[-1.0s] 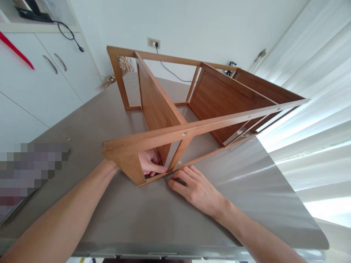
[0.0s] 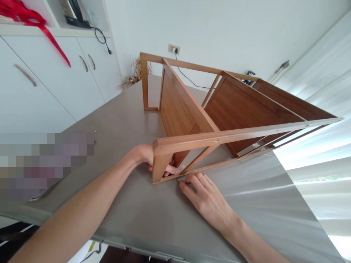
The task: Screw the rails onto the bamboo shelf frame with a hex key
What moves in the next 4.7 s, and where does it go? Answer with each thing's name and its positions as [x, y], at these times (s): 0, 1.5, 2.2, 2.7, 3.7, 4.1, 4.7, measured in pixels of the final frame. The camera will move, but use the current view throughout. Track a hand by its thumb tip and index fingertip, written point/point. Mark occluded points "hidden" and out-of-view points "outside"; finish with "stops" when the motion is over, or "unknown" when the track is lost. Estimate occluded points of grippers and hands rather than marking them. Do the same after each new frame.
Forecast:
small metal hex key: [178, 181] [180, 190] [188, 188] [183, 184] [175, 184] stops
left hand: [182, 175]/[165, 176] [181, 176]/[163, 175] [179, 189]/[163, 175] [176, 187]/[162, 175] stops
right hand: [187, 187]/[182, 187] [189, 193]/[184, 195] [190, 190]/[188, 188] [184, 188]/[181, 187] [178, 188]/[176, 191] [183, 184]/[184, 186] [181, 191]/[177, 191]

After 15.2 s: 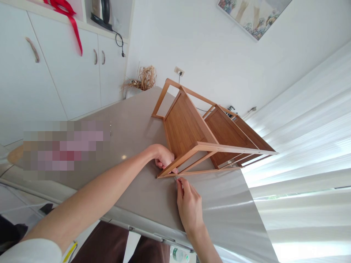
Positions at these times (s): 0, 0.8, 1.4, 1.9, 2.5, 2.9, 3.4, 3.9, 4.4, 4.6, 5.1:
right hand: [180, 183]/[176, 186] [181, 180]/[180, 184] [179, 182]/[175, 186] [181, 176]/[180, 181] [182, 180]/[180, 182] [180, 182]/[176, 186] [182, 177]/[182, 182] [181, 180]/[180, 183] [180, 182]/[176, 185] [179, 183]/[175, 185] [181, 177]/[180, 181]

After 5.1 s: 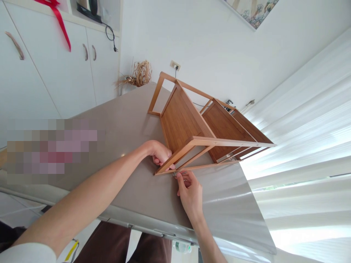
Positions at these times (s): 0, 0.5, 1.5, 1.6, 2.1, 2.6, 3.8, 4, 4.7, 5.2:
right hand: [180, 173]/[178, 177] [180, 176]/[178, 178] [178, 178]/[174, 180] [178, 177]/[175, 179] [179, 175]/[178, 179] [177, 180]/[174, 181] [179, 176]/[177, 179] stops

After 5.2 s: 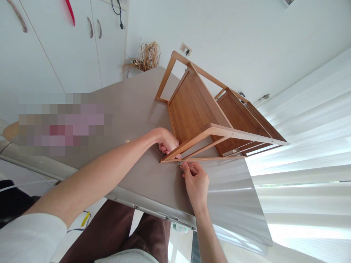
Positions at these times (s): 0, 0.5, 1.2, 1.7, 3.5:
right hand: [185, 162]/[184, 169] [185, 161]/[183, 166] [189, 160]/[186, 164] [188, 160]/[184, 166] [193, 166]/[185, 169]

